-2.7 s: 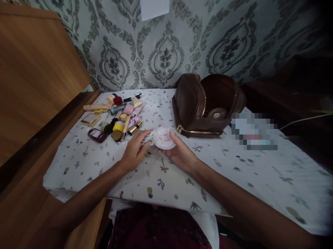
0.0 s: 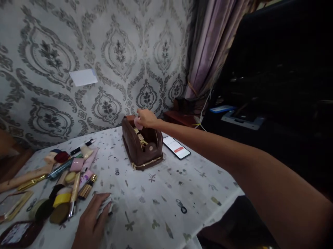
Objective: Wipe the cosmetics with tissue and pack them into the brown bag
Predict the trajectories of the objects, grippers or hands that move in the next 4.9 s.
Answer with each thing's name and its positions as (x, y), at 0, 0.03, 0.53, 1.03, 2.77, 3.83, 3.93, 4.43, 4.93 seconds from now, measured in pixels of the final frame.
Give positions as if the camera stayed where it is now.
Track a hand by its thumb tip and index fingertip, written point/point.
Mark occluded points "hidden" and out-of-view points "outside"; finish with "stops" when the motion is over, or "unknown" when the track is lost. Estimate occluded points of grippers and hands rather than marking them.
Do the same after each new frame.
white tissue: (107, 206) (107, 205) (111, 205) (112, 205) outside (63, 199) (90, 193) (107, 193) (105, 201)
square gold glitter perfume bottle: (13, 205) (13, 205) (13, 205) (13, 205) (13, 205) (79, 198) (99, 194) (111, 194) (112, 202)
left hand: (108, 206)/(110, 196) (108, 206)/(110, 196) (109, 208)/(113, 198) (109, 208)/(113, 198) outside (70, 202)/(74, 183) (92, 199)/(89, 179) (100, 194)/(106, 179) (103, 196)/(110, 188)
right hand: (138, 122)/(138, 117) (138, 124)/(138, 118) (134, 128)/(135, 124) (136, 130)/(138, 126) (81, 240)/outside (103, 191)/(94, 195) (105, 188)/(98, 193) (111, 201)/(107, 195) (109, 212)/(105, 198)

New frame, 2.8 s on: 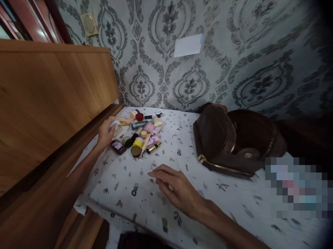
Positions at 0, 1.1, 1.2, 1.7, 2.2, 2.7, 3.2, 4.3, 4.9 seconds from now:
white tissue: (114, 124) (150, 146) (167, 155) (178, 164) (177, 170) (178, 164) (164, 156) (169, 156) (181, 167)
square gold glitter perfume bottle: (118, 131) (158, 152) (175, 162) (182, 168) (179, 174) (175, 175) (174, 165) (183, 166) (192, 159)
left hand: (115, 125)/(116, 121) (155, 151)/(156, 140) (170, 161)/(167, 144) (173, 161)/(179, 154) (177, 165)/(183, 162) (177, 161)/(181, 159) (168, 149)/(162, 159) (171, 154)/(174, 150) (176, 168)/(186, 160)
right hand: (160, 181)/(145, 178) (182, 161)/(168, 158) (187, 161)/(173, 159) (185, 174)/(177, 166) (177, 180)/(173, 167) (177, 177)/(176, 177) (182, 172)/(174, 159) (188, 164)/(180, 162) (195, 160)/(192, 158)

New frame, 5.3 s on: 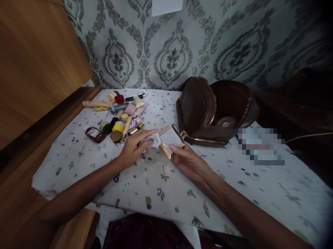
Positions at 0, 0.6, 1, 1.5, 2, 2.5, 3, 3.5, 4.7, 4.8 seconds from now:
white tissue: (155, 140) (150, 136) (152, 135) (161, 147) (153, 140) (157, 145) (151, 140) (154, 136) (161, 151) (161, 149)
square gold glitter perfume bottle: (171, 140) (163, 144) (164, 142) (170, 136) (166, 147) (169, 139) (165, 144) stops
left hand: (152, 141)/(159, 131) (149, 137)/(152, 131) (149, 137)/(154, 129) (157, 150)/(164, 139) (148, 140)/(154, 133) (152, 145)/(158, 139) (148, 140)/(154, 133) (150, 140)/(155, 129) (153, 151)/(163, 142) (153, 149)/(162, 140)
right hand: (169, 145)/(167, 133) (167, 145)/(165, 137) (167, 144)/(168, 131) (171, 141)/(176, 134) (169, 144)/(170, 142) (171, 141)/(172, 135) (168, 145)/(170, 143) (167, 145)/(167, 133) (160, 160)/(167, 131) (158, 162)/(163, 134)

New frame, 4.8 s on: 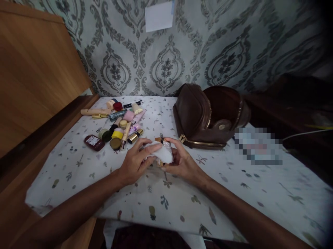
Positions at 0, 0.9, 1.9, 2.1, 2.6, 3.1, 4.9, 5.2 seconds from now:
white tissue: (162, 154) (154, 147) (163, 162) (161, 158) (173, 170) (163, 153) (155, 159) (161, 163)
square gold glitter perfume bottle: (165, 149) (170, 152) (174, 146) (175, 151) (171, 150) (176, 148) hidden (175, 154)
left hand: (154, 155)/(162, 146) (154, 150)/(158, 142) (158, 168)/(174, 169) (154, 160)/(168, 155) (164, 174)/(184, 169) (156, 159)/(169, 148) (161, 161)/(163, 146) (165, 171)/(167, 146)
right hand: (160, 169)/(162, 139) (166, 169)/(162, 147) (189, 142)/(166, 137) (182, 142)/(164, 140) (185, 137)/(161, 140) (188, 134)/(166, 142) unknown

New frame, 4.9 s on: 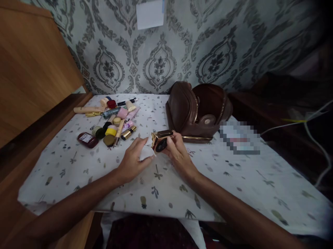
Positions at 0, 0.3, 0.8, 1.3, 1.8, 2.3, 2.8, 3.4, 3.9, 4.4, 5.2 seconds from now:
white tissue: (147, 152) (152, 155) (149, 155) (148, 155) (148, 159) (148, 161) (147, 163) (147, 162) (148, 163) (149, 162) (150, 154)
square gold glitter perfume bottle: hidden (164, 146) (194, 127) (209, 91) (197, 98) (197, 100) (196, 99) hidden hidden hidden hidden
left hand: (152, 154)/(154, 139) (156, 162)/(158, 140) (151, 156)/(155, 139) (147, 155)/(155, 141) (141, 160)/(153, 146) (140, 160)/(153, 148) (137, 163)/(153, 150) (138, 162)/(153, 150) (139, 163)/(155, 149) (140, 162)/(155, 149) (147, 160)/(155, 145)

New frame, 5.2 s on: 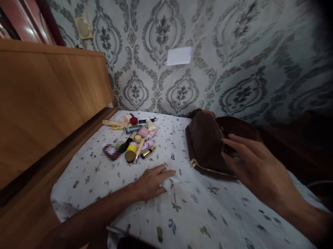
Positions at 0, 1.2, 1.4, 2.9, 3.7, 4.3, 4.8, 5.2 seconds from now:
white tissue: (169, 182) (109, 150) (112, 151) (116, 144) (110, 139) (113, 137) (116, 136) (119, 135)
left hand: (164, 187)/(175, 173) (119, 158)/(112, 141) (117, 157)/(111, 141) (120, 143)/(122, 138) (114, 137)/(115, 135) (133, 140)/(126, 142) (128, 138)/(122, 139) (125, 136)/(120, 134)
right hand: (223, 155)/(217, 143) (158, 175)/(155, 174) (158, 176)/(156, 175) (158, 175)/(155, 175) (158, 175)/(155, 175) (157, 177)/(155, 176) (158, 178)/(156, 176) (160, 179)/(158, 169)

